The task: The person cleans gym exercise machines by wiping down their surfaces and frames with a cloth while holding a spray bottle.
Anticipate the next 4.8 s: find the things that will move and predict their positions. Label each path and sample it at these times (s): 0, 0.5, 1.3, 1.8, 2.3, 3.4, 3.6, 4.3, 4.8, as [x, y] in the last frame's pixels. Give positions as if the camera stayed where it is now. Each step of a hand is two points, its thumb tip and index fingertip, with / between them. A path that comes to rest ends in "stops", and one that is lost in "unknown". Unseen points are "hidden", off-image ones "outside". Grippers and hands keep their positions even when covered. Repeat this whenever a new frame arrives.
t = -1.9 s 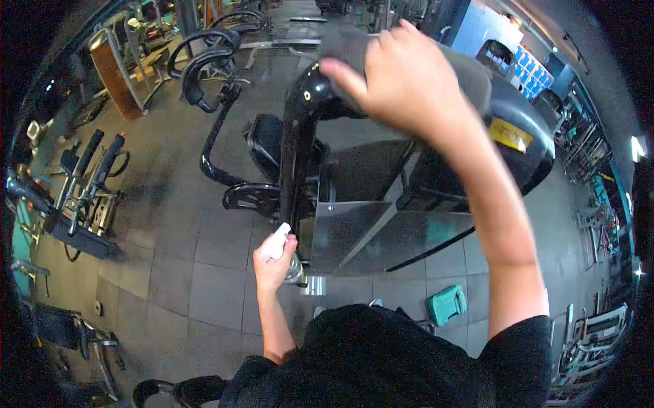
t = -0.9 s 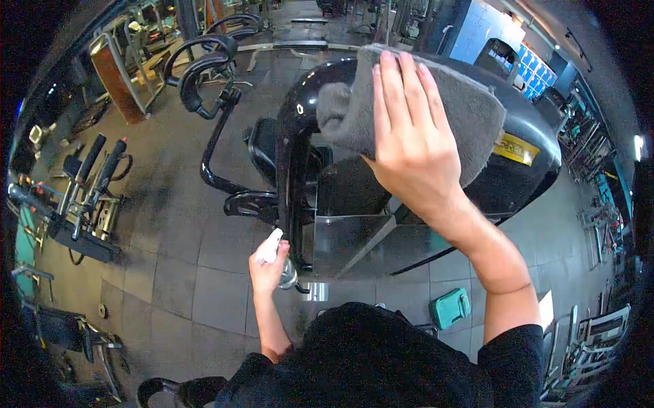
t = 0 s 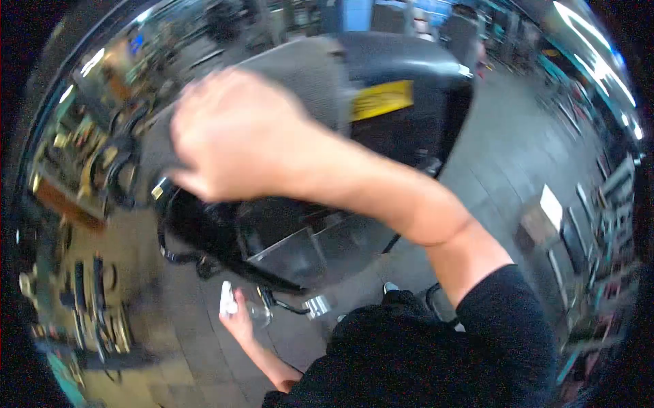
clear spray bottle with white trigger: [247, 309] [312, 304] [361, 299] [353, 307] [346, 289] [361, 273] [364, 273] [355, 287] [352, 287]
gray cleaning cloth: [271, 102] [465, 89] [452, 82] [451, 84] [450, 90] [458, 102] [455, 114] [445, 136] [455, 123]
left hand: [239, 293]/[233, 288] [300, 286]/[296, 286] [350, 284]/[344, 284] [343, 290]/[338, 292] [341, 273]/[333, 274] [353, 253]/[347, 255] [359, 256]/[349, 254] [351, 270]/[340, 267] [345, 270]/[339, 270]
right hand: [194, 175]/[213, 133] [450, 114]/[468, 71] [444, 93]/[444, 59] [451, 98]/[418, 59] [444, 93]/[431, 56] [443, 105]/[465, 77] [443, 113]/[467, 93] [434, 134]/[455, 119] [441, 121]/[463, 102]

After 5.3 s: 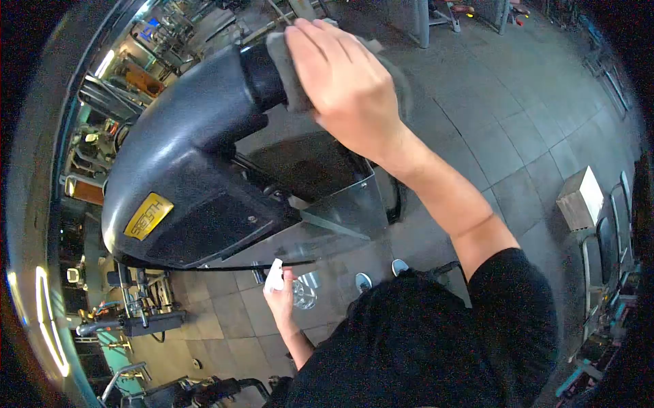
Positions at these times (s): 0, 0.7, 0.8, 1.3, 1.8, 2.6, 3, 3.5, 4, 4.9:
clear spray bottle with white trigger: [294, 286] [325, 264] [326, 258] [389, 245] [413, 251] [477, 178] [478, 170] [494, 177] [473, 159] [479, 151]
gray cleaning cloth: [322, 71] [357, 98] [311, 81] [343, 107] [369, 153] [333, 111] [339, 112] [361, 136] [325, 98] [360, 123]
left hand: [289, 271]/[286, 266] [331, 247]/[327, 246] [333, 242]/[329, 241] [375, 228]/[368, 232] [394, 245]/[393, 250] [467, 189]/[467, 195] [468, 179]/[466, 189] [486, 187]/[485, 201] [465, 170]/[464, 177] [473, 165]/[473, 171]
right hand: [312, 76]/[309, 32] [333, 104]/[354, 50] [285, 84]/[300, 34] [326, 91]/[299, 81] [366, 150]/[335, 143] [314, 102]/[280, 107] [308, 84]/[271, 105] [349, 134]/[304, 121] [307, 74]/[270, 102] [344, 123]/[310, 123]

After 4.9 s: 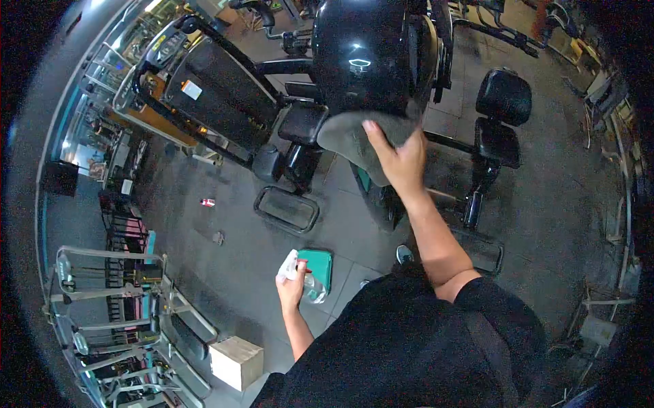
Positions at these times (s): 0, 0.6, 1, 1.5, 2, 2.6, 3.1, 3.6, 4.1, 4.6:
clear spray bottle with white trigger: [307, 282] [312, 274] [312, 259] [326, 254] [317, 266] [311, 271] [326, 249] [327, 239] [331, 239] [327, 255]
gray cleaning cloth: [363, 141] [365, 163] [349, 65] [374, 193] [421, 85] [500, 98] outside [433, 15] [431, 31] [432, 19]
left hand: [303, 261]/[303, 259] [308, 253]/[308, 252] [308, 237]/[308, 237] [323, 232]/[321, 233] [313, 244]/[315, 245] [307, 252]/[305, 248] [318, 226]/[316, 226] [319, 214]/[317, 216] [322, 216]/[321, 217] [319, 236]/[319, 237]
right hand: [366, 121]/[392, 98] [367, 147]/[390, 124] [375, 11]/[377, 38] [366, 207]/[380, 182] [420, 90]/[439, 74] [497, 109]/[491, 100] outside [442, 38]/[438, 0] [429, 52]/[442, 17] [419, 33]/[446, 10]

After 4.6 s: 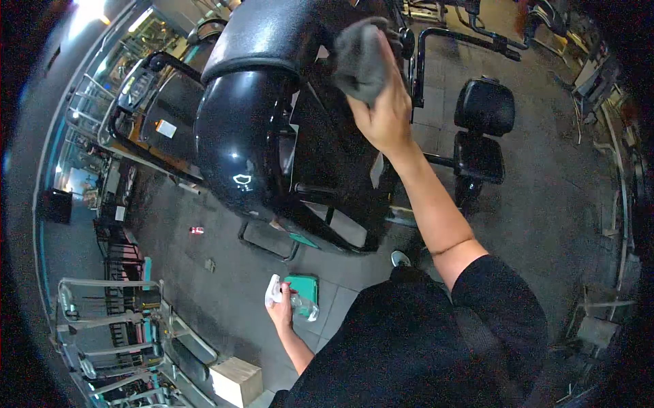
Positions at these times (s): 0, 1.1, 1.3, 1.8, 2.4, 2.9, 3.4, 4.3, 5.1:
clear spray bottle with white trigger: [293, 300] [290, 297] [287, 299] [292, 295] [288, 318] [282, 324] [287, 319] [435, 358] [463, 372]
gray cleaning cloth: [363, 61] [385, 24] [256, 30] [277, 41] [230, 50] [335, 35] [420, 251] [517, 298] [529, 311]
left hand: [284, 283]/[286, 283] [279, 278]/[283, 278] [277, 281]/[280, 281] [284, 278]/[287, 278] [279, 303]/[281, 302] [273, 308]/[274, 307] [282, 304]/[281, 298] [443, 346]/[437, 341] [474, 359]/[468, 355]
right hand: [348, 83]/[380, 44] [386, 21]/[374, 20] [253, 43]/[234, 12] [283, 52]/[249, 13] [229, 73]/[241, 46] [329, 48]/[343, 36] [459, 234]/[433, 219] [532, 282]/[524, 280] [538, 299]/[535, 295]

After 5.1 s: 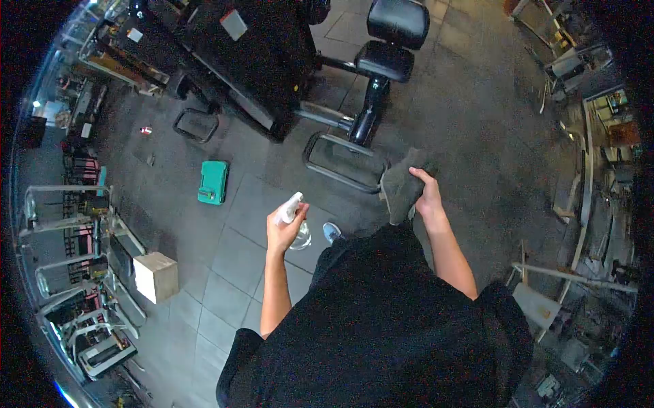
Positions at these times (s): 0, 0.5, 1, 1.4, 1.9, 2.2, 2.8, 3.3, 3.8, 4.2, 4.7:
clear spray bottle with white trigger: [295, 224] [417, 175] [447, 137] [441, 110] [399, 136] [395, 144] [365, 136] [376, 140] [371, 145] stops
gray cleaning cloth: [403, 186] [506, 172] [521, 179] [507, 106] [392, 45] [378, 80] [374, 104] [374, 112] [377, 90] [374, 98] [374, 101]
left hand: [307, 208]/[304, 204] [429, 157]/[420, 154] [465, 123]/[456, 121] [450, 94]/[442, 94] [391, 123]/[388, 127] [391, 131]/[389, 133] [360, 120]/[352, 119] [370, 128]/[363, 130] stops
right hand: [414, 171]/[411, 168] [515, 159]/[512, 158] [518, 168]/[519, 165] [506, 96]/[504, 98] [403, 53]/[391, 42] [379, 90]/[367, 82] [378, 113]/[372, 108] [378, 123]/[373, 118] [370, 96]/[369, 88] [375, 107]/[373, 100] [371, 111]/[367, 104]

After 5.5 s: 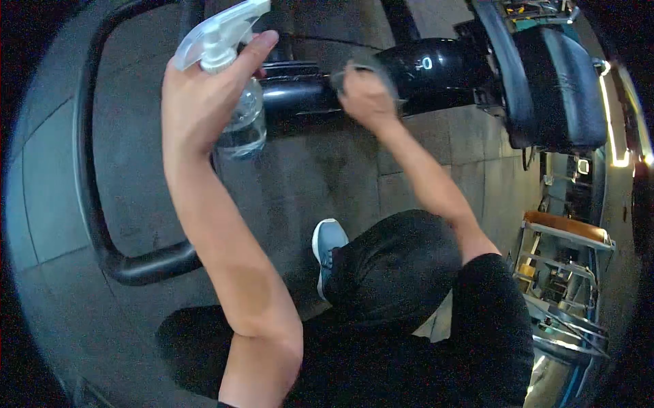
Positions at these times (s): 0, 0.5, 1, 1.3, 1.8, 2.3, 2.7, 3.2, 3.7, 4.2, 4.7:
clear spray bottle with white trigger: [237, 94] [222, 87] [233, 76] [243, 79] [233, 86] [238, 85] [220, 84] [226, 90] [223, 82] stops
gray cleaning cloth: [368, 82] [450, 74] [458, 74] [461, 65] [454, 66] [454, 61] [463, 81] [396, 79] [463, 85] [453, 83] [444, 77]
left hand: [272, 37]/[253, 36] [253, 33]/[236, 25] [268, 24]/[252, 20] [276, 25]/[258, 21] [260, 26]/[245, 24] [267, 27]/[251, 22] [244, 28]/[228, 24] [255, 24]/[240, 17] [248, 26]/[237, 22] stops
right hand: [347, 94]/[354, 70] [450, 54]/[472, 65] [438, 64]/[470, 71] [446, 57]/[465, 76] [448, 43]/[465, 66] [448, 34]/[461, 55] [442, 80]/[476, 74] [377, 103]/[394, 64] [452, 74]/[467, 90] [447, 70]/[465, 86] [437, 55]/[472, 54]

